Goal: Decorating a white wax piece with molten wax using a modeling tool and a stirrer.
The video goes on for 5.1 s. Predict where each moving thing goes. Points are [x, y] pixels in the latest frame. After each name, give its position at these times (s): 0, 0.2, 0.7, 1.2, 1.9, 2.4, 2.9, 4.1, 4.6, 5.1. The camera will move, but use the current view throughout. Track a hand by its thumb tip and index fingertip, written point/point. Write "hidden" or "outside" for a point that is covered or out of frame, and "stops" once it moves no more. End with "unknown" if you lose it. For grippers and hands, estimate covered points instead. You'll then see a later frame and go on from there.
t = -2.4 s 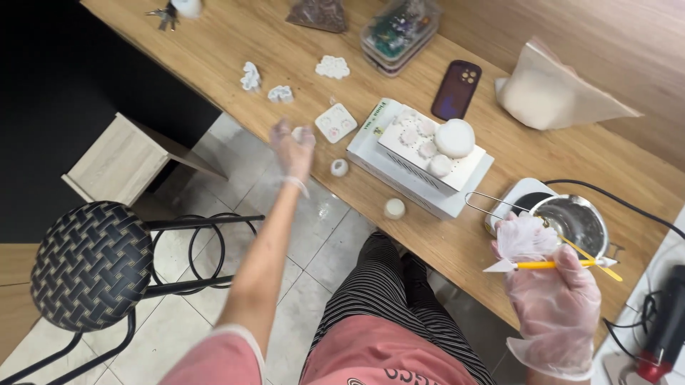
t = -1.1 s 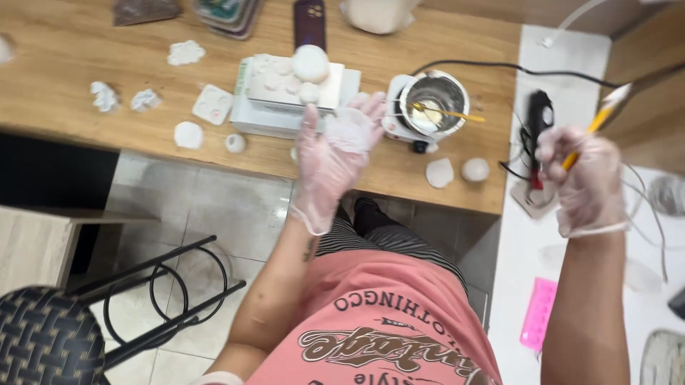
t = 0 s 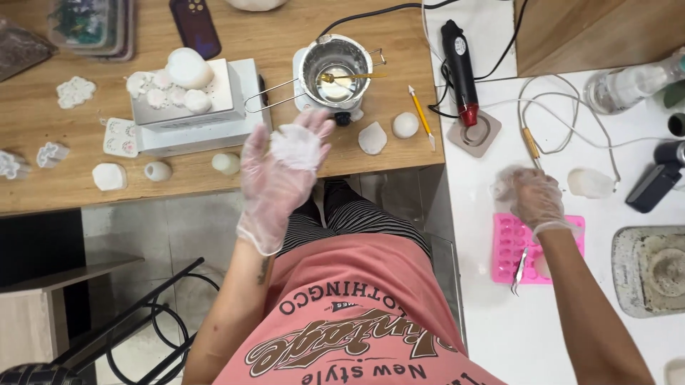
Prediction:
white wax flower bud: [295, 148] [301, 145] [289, 137] [278, 140] [274, 134] [272, 137] [272, 137] [262, 134] [267, 137] [264, 141]
thin translucent wax petal: [505, 186] [490, 175] [293, 123] [274, 132] hidden hidden hidden hidden hidden hidden
left hand: [257, 124]/[310, 106] [261, 120]/[319, 101] [241, 120]/[304, 92] [233, 126]/[295, 90] [231, 123]/[292, 87] [208, 127]/[291, 82] [204, 131]/[289, 83] [214, 122]/[277, 85] [220, 120]/[263, 96] [236, 120]/[277, 93]
right hand: [517, 192]/[509, 177] [496, 186]/[500, 173] [297, 152]/[309, 124] [294, 153]/[293, 129] [274, 156]/[283, 133] [288, 155]/[286, 140] [287, 149]/[296, 118] [276, 161]/[273, 144] [287, 148]/[286, 127] [274, 164]/[268, 143]

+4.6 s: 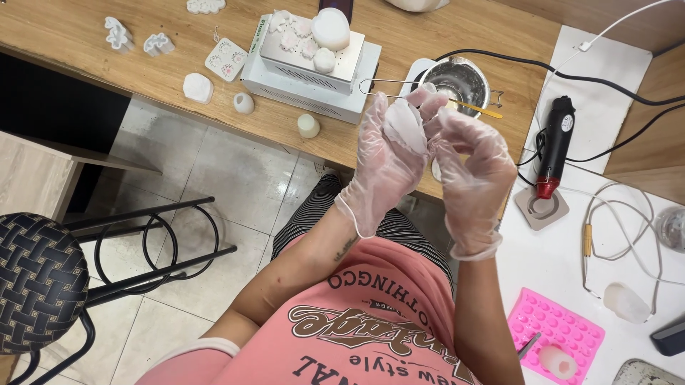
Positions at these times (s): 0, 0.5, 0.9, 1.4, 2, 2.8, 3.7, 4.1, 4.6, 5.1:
white wax flower bud: [406, 125] [406, 127] [406, 121] [408, 119] [415, 118] [397, 111] [405, 101] [416, 103] [418, 94] [417, 91]
long gold stirring spoon: [471, 107] [471, 107] [471, 107] [471, 107] [471, 107] [471, 107] [483, 114] [474, 114] [477, 114] [502, 115]
left hand: [375, 93]/[424, 90] [388, 99]/[431, 93] [377, 95]/[425, 90] [396, 104]/[414, 111] [414, 132]/[433, 106] [402, 121]/[414, 93] [409, 98]/[414, 92] [425, 99]/[428, 95] [427, 92]/[430, 86] [427, 92]/[429, 83]
right hand: [433, 140]/[445, 122] [408, 150]/[420, 129] [412, 144]/[422, 125] [422, 143]/[418, 124] [452, 119]/[451, 92] [520, 118]/[529, 117] [515, 144]/[503, 151] [505, 147]/[493, 161] [511, 150]/[501, 158] [540, 156]/[531, 176]

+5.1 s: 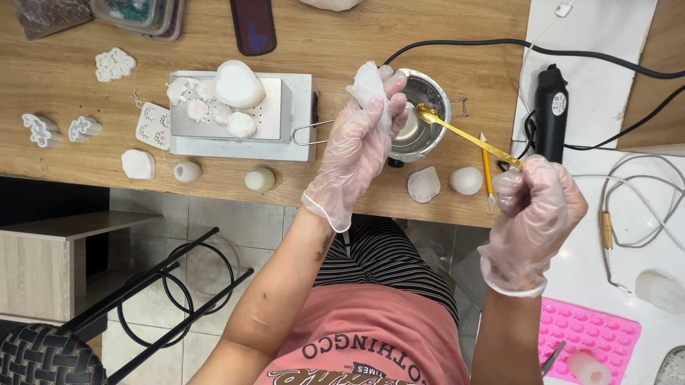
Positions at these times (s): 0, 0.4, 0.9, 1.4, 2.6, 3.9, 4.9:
white wax flower bud: [368, 92] [368, 88] [376, 91] [376, 89] [375, 90] [394, 100] [389, 101]
long gold stirring spoon: [469, 138] [468, 141] [439, 130] [441, 145] [436, 144] hidden hidden
left hand: [377, 98]/[385, 71] [377, 97]/[383, 68] [367, 86]/[392, 67] [365, 84]/[392, 66] [387, 111]/[394, 68] [367, 87]/[404, 71] [400, 113]/[410, 81]
right hand: [538, 164]/[527, 194] [533, 168]/[524, 193] [489, 159]/[481, 185] [499, 181]/[485, 199] [486, 181]/[475, 197] [391, 143]/[412, 116] [412, 135]/[414, 122]

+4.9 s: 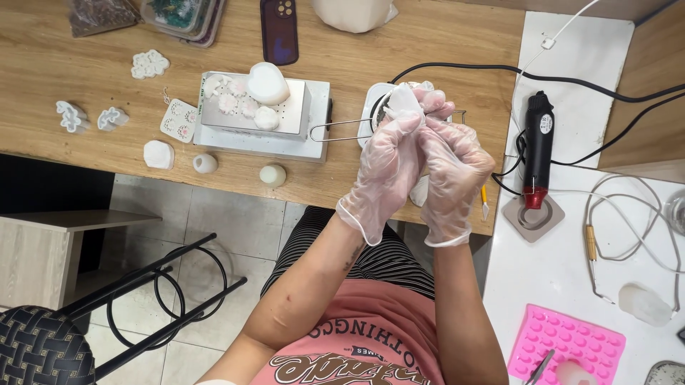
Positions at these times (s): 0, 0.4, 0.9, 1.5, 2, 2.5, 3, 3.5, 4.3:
white wax flower bud: [405, 106] [408, 104] [430, 111] [447, 124] [444, 103] [429, 104] [368, 129] [373, 138] [393, 138]
left hand: [414, 116]/[423, 92] [421, 127]/[433, 96] [438, 135]/[429, 87] [452, 143]/[449, 106] [447, 135]/[439, 90] [394, 109]/[415, 64] [337, 90]/[417, 67] [332, 93]/[417, 60] [344, 99]/[433, 73]
right hand: [423, 135]/[425, 123] [430, 133]/[432, 122] [439, 145]/[433, 126] [428, 151]/[438, 127] [433, 140]/[422, 122] [411, 138]/[412, 115] [398, 150]/[433, 83] [421, 163]/[433, 72] [477, 125]/[460, 50]

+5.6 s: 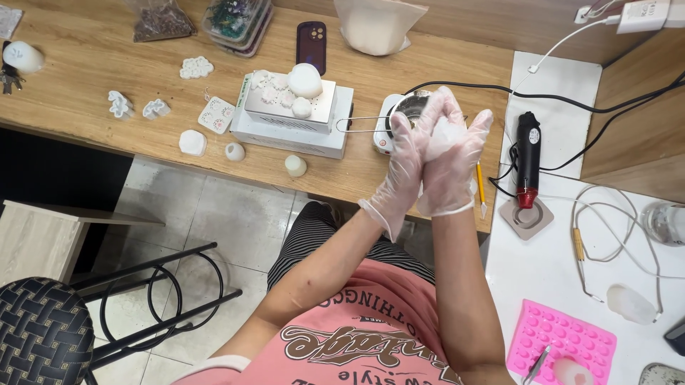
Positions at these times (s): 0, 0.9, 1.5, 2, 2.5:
white wax flower bud: [444, 138] [425, 131] [402, 123] [391, 130] [410, 124]
left hand: [389, 115]/[439, 97] [367, 108]/[431, 90] [361, 100]/[415, 80] [372, 93]/[419, 75] [383, 91]/[437, 83]
right hand: [493, 114]/[438, 87] [495, 113]/[447, 86] [412, 135]/[432, 116] [389, 156]/[410, 130] [406, 141]/[427, 134]

